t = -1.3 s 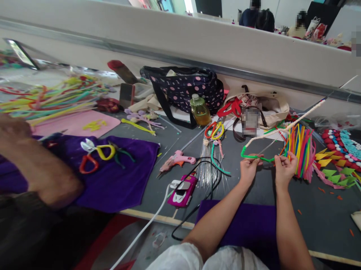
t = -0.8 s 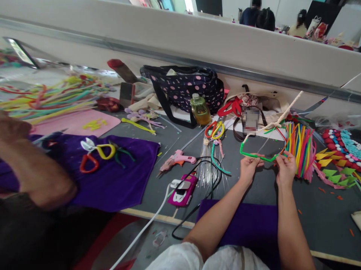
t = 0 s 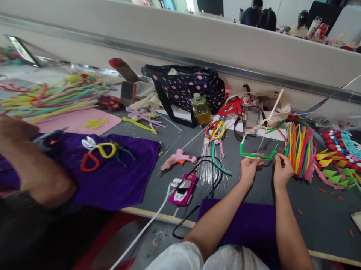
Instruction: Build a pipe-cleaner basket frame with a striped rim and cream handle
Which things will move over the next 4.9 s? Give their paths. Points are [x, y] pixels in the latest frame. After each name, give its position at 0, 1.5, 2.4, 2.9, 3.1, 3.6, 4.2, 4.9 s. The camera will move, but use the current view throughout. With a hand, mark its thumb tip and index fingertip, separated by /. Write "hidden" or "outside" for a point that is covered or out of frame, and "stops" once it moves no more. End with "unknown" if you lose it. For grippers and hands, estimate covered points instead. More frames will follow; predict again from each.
green and cream pipe-cleaner basket frame: [263, 140] [268, 142] [271, 147] [272, 148] [266, 142] [261, 139] [261, 137] [258, 138]
left hand: [261, 157]/[261, 156] [264, 161]/[264, 159] [263, 164]/[265, 163] [262, 165]/[265, 163] [262, 161]/[262, 158] [256, 153]/[259, 154] [253, 152]/[257, 152] [261, 162]/[261, 153]
right hand: [278, 156]/[278, 155] [278, 160]/[279, 159] [280, 165]/[280, 167] [280, 166]/[279, 167] [278, 160]/[277, 157] [272, 157]/[273, 154] [268, 158]/[268, 158] [272, 157]/[270, 155]

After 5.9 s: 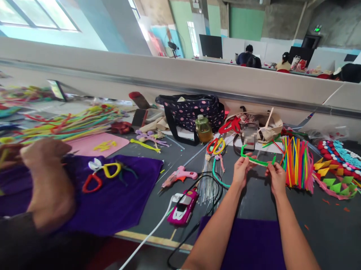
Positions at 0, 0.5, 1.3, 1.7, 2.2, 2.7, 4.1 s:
green and cream pipe-cleaner basket frame: [262, 146] [262, 148] [260, 152] [262, 152] [264, 153] [268, 152] [269, 156]
left hand: [251, 159]/[252, 155] [255, 164]/[252, 163] [251, 162]/[254, 163] [256, 165]/[257, 164] [255, 165]/[255, 166] stops

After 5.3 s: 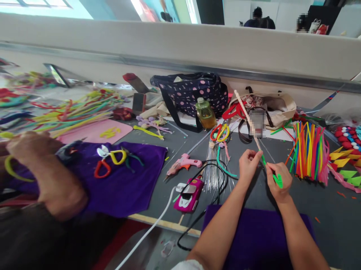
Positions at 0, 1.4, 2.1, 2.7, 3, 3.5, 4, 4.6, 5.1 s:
green and cream pipe-cleaner basket frame: [262, 148] [279, 142] [265, 148] [277, 143] [280, 142] [279, 143] [270, 145] [275, 144] [280, 142]
right hand: [269, 168]/[266, 166] [278, 161]/[279, 161] [268, 169]/[267, 168] [277, 162]/[276, 162] [279, 159]/[279, 160] [281, 158]/[281, 160] [271, 166]/[271, 166] [275, 164]/[275, 164] [280, 161]/[282, 161]

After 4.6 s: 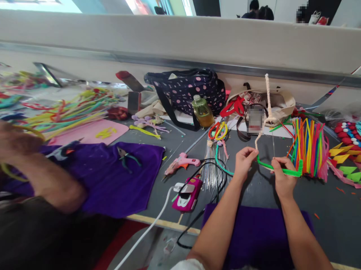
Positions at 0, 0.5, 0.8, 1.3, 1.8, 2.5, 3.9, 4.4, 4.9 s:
green and cream pipe-cleaner basket frame: [274, 142] [279, 139] [278, 140] [279, 140] [266, 144] [278, 140] [272, 138] stops
left hand: [259, 151]/[257, 154] [258, 155]/[257, 157] [258, 155]/[256, 158] [260, 152]/[257, 152] [259, 153]/[258, 152] [261, 156]/[259, 155] [266, 159]/[263, 156] [264, 156]/[261, 155] [268, 158]/[264, 156]
right hand: [274, 162]/[274, 161] [280, 158]/[281, 159] [278, 158]/[279, 158] [279, 159]/[278, 159] [269, 165]/[267, 164] [280, 157]/[280, 157] [283, 153]/[283, 155] [276, 155]/[276, 156] [277, 154]/[277, 157]

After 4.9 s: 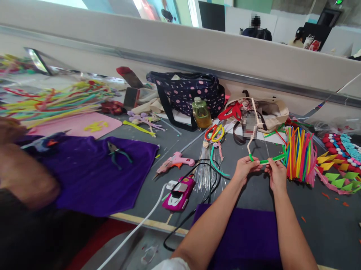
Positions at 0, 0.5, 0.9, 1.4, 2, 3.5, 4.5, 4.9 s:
green and cream pipe-cleaner basket frame: [265, 143] [254, 160] [256, 159] [262, 159] [276, 162] [277, 156] [261, 149] [259, 145]
left hand: [261, 162]/[258, 161] [249, 152]/[249, 152] [253, 155]/[251, 156] [249, 153]/[248, 154] [262, 162]/[260, 160] [270, 171]/[267, 167] [260, 161]/[260, 157] [256, 157]/[259, 154]
right hand: [270, 159]/[270, 162] [268, 165]/[269, 167] [273, 160]/[275, 163] [279, 159]/[277, 159] [276, 156]/[275, 155] [275, 159]/[273, 155] [269, 159]/[268, 159] [266, 160]/[266, 162]

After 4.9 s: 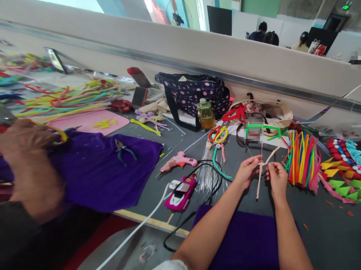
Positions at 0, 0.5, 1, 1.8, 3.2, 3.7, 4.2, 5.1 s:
green and cream pipe-cleaner basket frame: [262, 149] [259, 147] [257, 145] [269, 156] [280, 166] [280, 167] [281, 175] [286, 170]
left hand: [259, 160]/[262, 157] [258, 159]/[260, 156] [259, 160]/[259, 156] [267, 168]/[267, 164] [277, 181]/[277, 175] [276, 182]/[276, 176] [274, 187]/[276, 182] [255, 159]/[262, 164]
right hand: [269, 163]/[268, 165] [267, 165]/[266, 166] [264, 166]/[263, 167] [282, 161]/[280, 163] [283, 161]/[283, 158] [286, 160]/[285, 158] [302, 158]/[299, 158] [313, 161]/[311, 165]

